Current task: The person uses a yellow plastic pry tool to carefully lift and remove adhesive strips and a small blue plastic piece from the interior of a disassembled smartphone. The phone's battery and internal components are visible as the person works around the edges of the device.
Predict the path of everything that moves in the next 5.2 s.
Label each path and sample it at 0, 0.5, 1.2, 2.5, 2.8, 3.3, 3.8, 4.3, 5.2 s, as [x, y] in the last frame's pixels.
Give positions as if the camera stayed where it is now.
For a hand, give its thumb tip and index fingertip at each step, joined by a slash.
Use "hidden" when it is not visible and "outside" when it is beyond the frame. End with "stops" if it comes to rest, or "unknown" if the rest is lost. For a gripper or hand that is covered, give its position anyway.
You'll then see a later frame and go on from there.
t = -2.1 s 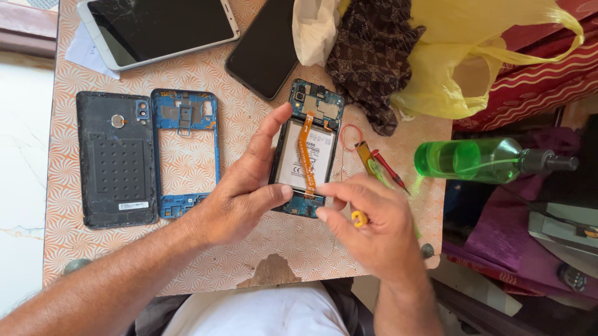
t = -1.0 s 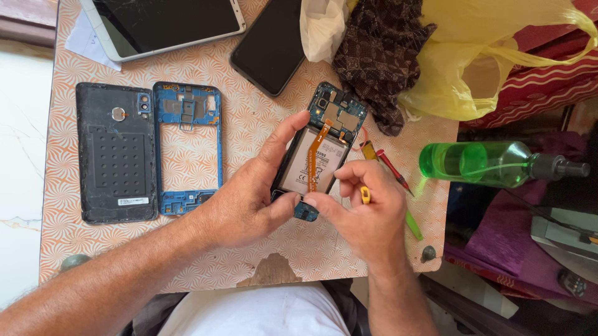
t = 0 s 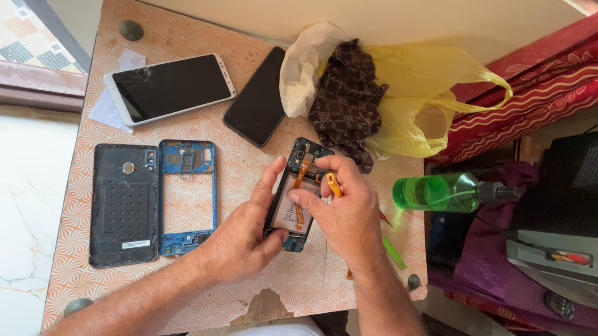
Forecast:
opened Samsung phone with exposed battery: [299, 194] [294, 184] [282, 166] [293, 175] [298, 183] [301, 190] [299, 191] [306, 189] [302, 194]
yellow cutter-style pry tool: [334, 185] [356, 185] [333, 229] [351, 250] [382, 256] [360, 245] [361, 239] stops
orange flex cable strip: [299, 187] [316, 193] [314, 223] [335, 228] [336, 234] stops
left hand: [278, 236]/[274, 154] [277, 226]/[266, 147] [269, 209]/[252, 137] [282, 218]/[264, 142] [288, 224]/[287, 159] [281, 218]/[292, 167] [281, 217]/[292, 169] [285, 221]/[296, 171] [283, 223]/[296, 177]
right hand: [294, 197]/[319, 167] [312, 192]/[329, 167] [308, 232]/[323, 215] [333, 240]/[341, 234] [344, 249]/[353, 235] [317, 254]/[318, 228] [324, 247]/[319, 229] [331, 241]/[328, 232] [327, 237]/[326, 238]

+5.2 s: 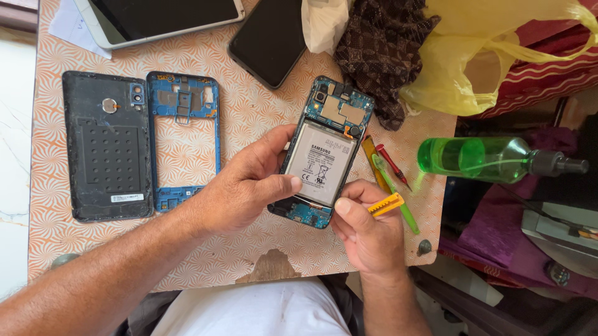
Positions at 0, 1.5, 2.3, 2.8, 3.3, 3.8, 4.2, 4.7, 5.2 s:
opened Samsung phone with exposed battery: [322, 153] [316, 146] [315, 148] [317, 147] [317, 147] [317, 150] [311, 147] stops
yellow cutter-style pry tool: [385, 205] [382, 243] [378, 242] [374, 250] [372, 245] [410, 197] [380, 258] [351, 267] [345, 267]
left hand: [299, 187]/[315, 132] [296, 183]/[309, 132] [298, 183]/[309, 131] [297, 200]/[308, 129] [298, 200]/[309, 131] [293, 201]/[307, 133] [292, 201]/[303, 128] [293, 190]/[304, 126] [294, 192]/[303, 126]
right hand: [346, 204]/[343, 204] [359, 236]/[375, 225] [356, 236]/[370, 224] [351, 247]/[365, 235] [349, 241]/[362, 229] [400, 205]/[406, 183] [365, 255]/[376, 242] [334, 264]/[341, 258] [325, 263]/[335, 258]

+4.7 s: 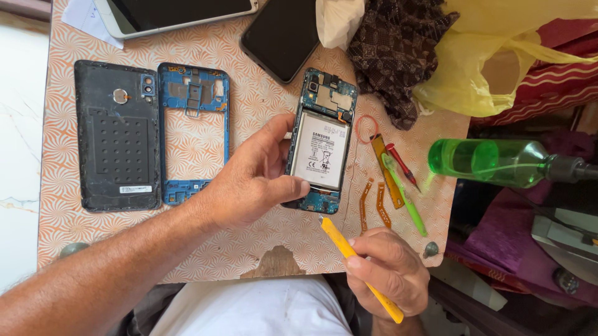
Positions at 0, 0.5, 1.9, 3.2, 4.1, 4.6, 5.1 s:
opened Samsung phone with exposed battery: [320, 142] [321, 144] [322, 144] [319, 131] [316, 131] [313, 134] [303, 126]
yellow cutter-style pry tool: [361, 269] [354, 268] [350, 272] [378, 209] [376, 213] [366, 210] [365, 260]
small blue circuit board: [319, 202] [319, 202] [323, 205] [337, 195] [336, 196] [337, 196] [320, 191]
left hand: [304, 189]/[317, 124] [305, 190]/[316, 124] [303, 197]/[315, 125] [313, 195]/[308, 112] [312, 194]/[306, 115] [324, 202]/[305, 115] [312, 190]/[296, 114]
right hand: [342, 265]/[351, 259] [334, 263]/[344, 258] [335, 261]/[345, 264] [308, 218]/[375, 192] [310, 222]/[370, 195] [300, 221]/[360, 195] [356, 264]/[371, 251]

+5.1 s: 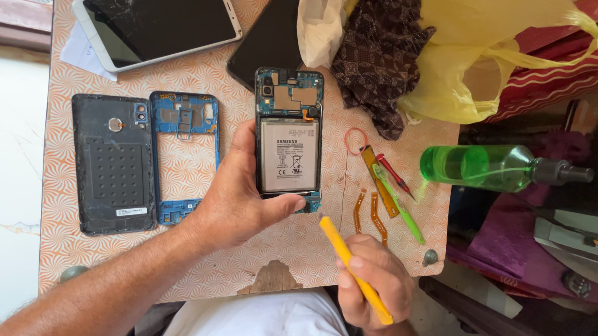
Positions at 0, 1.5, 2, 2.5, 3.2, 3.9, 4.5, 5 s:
opened Samsung phone with exposed battery: [289, 140] [295, 139] [298, 140] [301, 143] [296, 144] [292, 138] [297, 141] [295, 143]
yellow cutter-style pry tool: [355, 269] [340, 260] [341, 258] [338, 258] [343, 268] [364, 222] [345, 223] [338, 218]
left hand: [302, 202]/[282, 129] [298, 201]/[277, 112] [297, 202]/[277, 112] [296, 202]/[277, 113] [297, 202]/[276, 114] [298, 196]/[275, 110] [300, 201]/[281, 110] [298, 201]/[284, 113]
right hand: [347, 273]/[361, 260] [332, 257]/[337, 253] [333, 257]/[336, 251] [330, 259]/[331, 253] [337, 263]/[343, 260] [369, 230]/[346, 210] [355, 224]/[335, 219] [349, 222]/[331, 226]

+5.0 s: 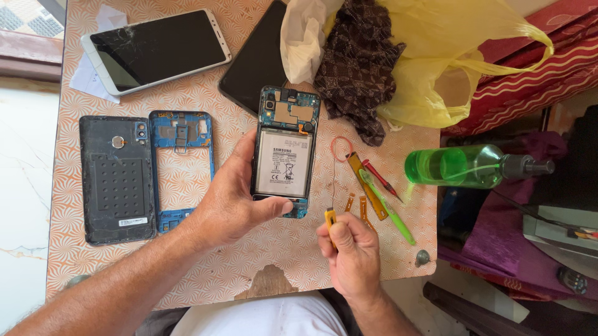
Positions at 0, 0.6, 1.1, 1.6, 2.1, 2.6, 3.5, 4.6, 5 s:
yellow cutter-style pry tool: [331, 224] [339, 219] [340, 234] [339, 237] [396, 267] [390, 256] [378, 255] [370, 261] [338, 275]
left hand: [290, 207]/[274, 127] [290, 210]/[276, 127] [290, 212]/[279, 131] [289, 211]/[276, 130] [287, 214]/[278, 132] stops
right hand: [341, 226]/[325, 232] [343, 224]/[329, 229] [348, 235]/[330, 230] [348, 236]/[342, 204] [394, 279]/[370, 242] [385, 259]/[376, 235] [357, 256]/[358, 237] [346, 254]/[352, 240] [317, 259]/[327, 249]

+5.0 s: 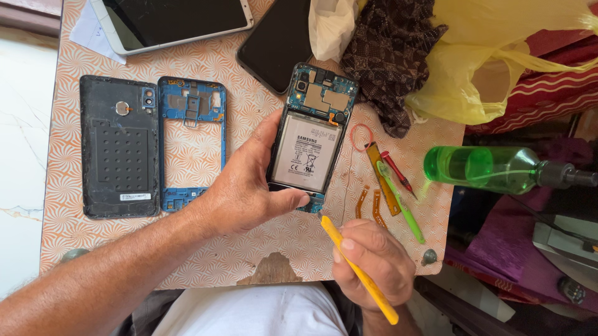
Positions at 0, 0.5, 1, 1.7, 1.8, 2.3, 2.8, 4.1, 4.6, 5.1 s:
yellow cutter-style pry tool: [359, 269] [349, 265] [347, 262] [339, 259] [339, 259] [338, 257] [337, 257] [345, 257] [343, 255] [341, 253]
right hand: [336, 250]/[349, 241] [330, 245]/[338, 239] [328, 237]/[335, 239] [324, 233]/[329, 237] [324, 234]/[327, 237] [321, 234]/[327, 238] [321, 234]/[327, 239] [327, 236]/[335, 236] stops

